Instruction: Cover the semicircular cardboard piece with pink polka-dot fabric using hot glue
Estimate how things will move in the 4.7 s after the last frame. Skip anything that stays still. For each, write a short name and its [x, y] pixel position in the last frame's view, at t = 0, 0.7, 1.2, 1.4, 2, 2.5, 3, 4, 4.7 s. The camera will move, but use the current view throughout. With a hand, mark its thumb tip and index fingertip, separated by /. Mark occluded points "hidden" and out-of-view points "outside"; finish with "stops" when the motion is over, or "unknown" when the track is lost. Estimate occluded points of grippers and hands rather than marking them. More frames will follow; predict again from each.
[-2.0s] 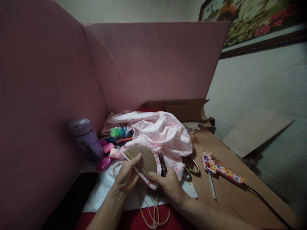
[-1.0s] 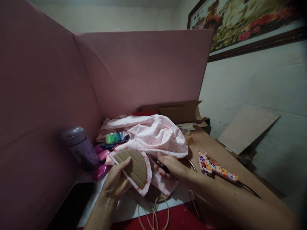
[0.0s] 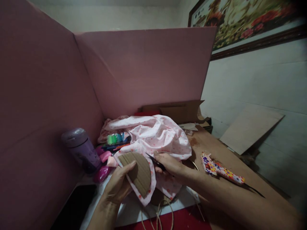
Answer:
semicircular cardboard with pink dotted fabric backing: [138, 174] [140, 176] [140, 177] [140, 178] [139, 178] [140, 179] stops
left hand: [137, 163]/[138, 158] [139, 165]/[140, 158] [139, 165]/[141, 159] [139, 166]/[141, 160] [140, 167]/[142, 162] [141, 169]/[143, 164] [142, 170]/[144, 165] stops

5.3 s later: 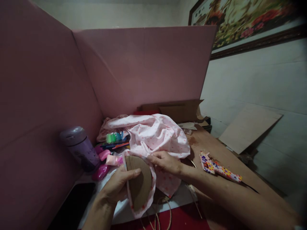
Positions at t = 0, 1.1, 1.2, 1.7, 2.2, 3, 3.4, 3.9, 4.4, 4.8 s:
semicircular cardboard with pink dotted fabric backing: [140, 181] [141, 183] [141, 184] [141, 183] [142, 185] [139, 176] [140, 174] [141, 174] [139, 172] [139, 171]
small black thread snips: [150, 159] [150, 160] [149, 159] [149, 158] [150, 156] [159, 165] [159, 164] [159, 165] [159, 168] [159, 168]
left hand: [141, 172]/[145, 169] [142, 174]/[146, 169] [142, 175]/[147, 168] [142, 174]/[146, 171] [143, 176]/[147, 170] [140, 167]/[142, 163] [140, 166]/[142, 161] [140, 161]/[140, 154] [137, 160]/[137, 153] [136, 160]/[137, 154]
right hand: [147, 155]/[155, 165] [148, 158]/[156, 167] [148, 158]/[156, 166] [149, 158]/[154, 166] [147, 157]/[156, 165] [149, 173]/[157, 174] [147, 174]/[151, 174] [148, 174]/[151, 174] [150, 172]/[158, 179] [151, 172]/[158, 178]

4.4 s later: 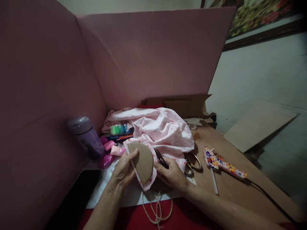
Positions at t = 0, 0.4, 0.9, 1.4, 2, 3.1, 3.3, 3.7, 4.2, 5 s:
semicircular cardboard with pink dotted fabric backing: [142, 162] [142, 162] [140, 159] [141, 159] [141, 157] [145, 158] [145, 157] [144, 155] [142, 154] [146, 158]
small black thread snips: [162, 160] [161, 160] [161, 163] [160, 162] [165, 167] [163, 163] [163, 161] stops
right hand: [153, 163]/[160, 169] [154, 163]/[161, 169] [150, 175]/[154, 169] [152, 177]/[154, 170] [155, 166]/[157, 171] [155, 163]/[160, 171] [157, 161]/[160, 170] [157, 159]/[160, 164] [153, 167]/[158, 174] [153, 167]/[157, 174]

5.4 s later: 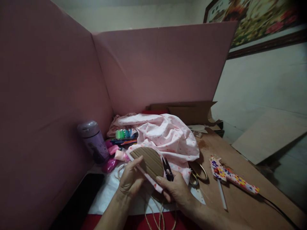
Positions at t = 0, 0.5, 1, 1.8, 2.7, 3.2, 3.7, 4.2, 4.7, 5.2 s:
semicircular cardboard with pink dotted fabric backing: [149, 164] [148, 167] [148, 167] [141, 174] [130, 185] [129, 187] stops
small black thread snips: [167, 169] [166, 172] [166, 172] [165, 162] [140, 161] stops
left hand: [144, 158]/[147, 153] [145, 157]/[148, 153] [147, 157]/[150, 154] [144, 161]/[144, 158] [133, 173]/[136, 168] [133, 176]/[135, 169] stops
right hand: [156, 176]/[160, 180] [154, 179]/[160, 186] [155, 179]/[159, 185] [168, 158]/[163, 170] [140, 155]/[144, 173] [138, 158]/[144, 169] stops

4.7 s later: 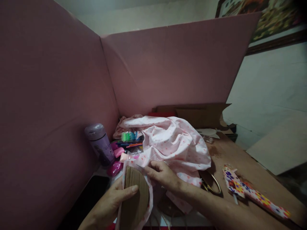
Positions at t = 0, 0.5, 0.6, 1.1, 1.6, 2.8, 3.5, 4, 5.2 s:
semicircular cardboard with pink dotted fabric backing: [135, 198] [133, 198] [133, 198] [131, 200] [131, 202] [131, 206] [133, 206] [132, 207] [135, 212]
small black thread snips: [146, 168] [147, 167] [146, 167] [147, 168] [147, 171] [145, 173] [146, 173] [146, 172] [147, 175]
left hand: [139, 187]/[143, 177] [138, 187]/[142, 178] [138, 188]/[143, 177] [135, 189]/[141, 175] [135, 193]/[140, 177] [134, 199]/[142, 179] [136, 199]/[143, 180] [136, 200]/[143, 179] [138, 209]/[146, 184]
right hand: [144, 167]/[148, 176] [144, 167]/[148, 175] [144, 167]/[149, 175] [145, 171]/[145, 176] [146, 174]/[146, 179] [145, 176]/[142, 179] [145, 177]/[145, 179] [146, 176]/[146, 177] [147, 178]/[149, 181]

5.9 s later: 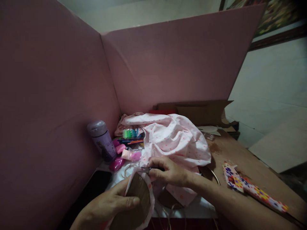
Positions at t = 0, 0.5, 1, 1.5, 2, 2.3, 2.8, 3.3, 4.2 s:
semicircular cardboard with pink dotted fabric backing: [136, 204] [139, 205] [139, 205] [140, 206] [140, 206] [139, 207] [135, 207] [136, 207] [136, 211]
small black thread snips: [149, 169] [148, 170] [149, 171] [148, 170] [148, 171] [150, 169] [150, 169] [151, 170] [153, 177]
left hand: [139, 202]/[149, 181] [142, 205]/[151, 185] [142, 208]/[152, 189] [143, 207]/[152, 188] [143, 207]/[152, 191] [142, 206]/[152, 187] [138, 207]/[148, 186] [138, 209]/[148, 190] [136, 215]/[147, 193]
right hand: [148, 173]/[150, 175] [148, 174]/[149, 175] [149, 175]/[150, 176] [148, 175]/[149, 177] [148, 174]/[150, 177] [148, 176]/[149, 176] [149, 175]/[148, 174] [154, 171]/[155, 174] [153, 172]/[159, 185]

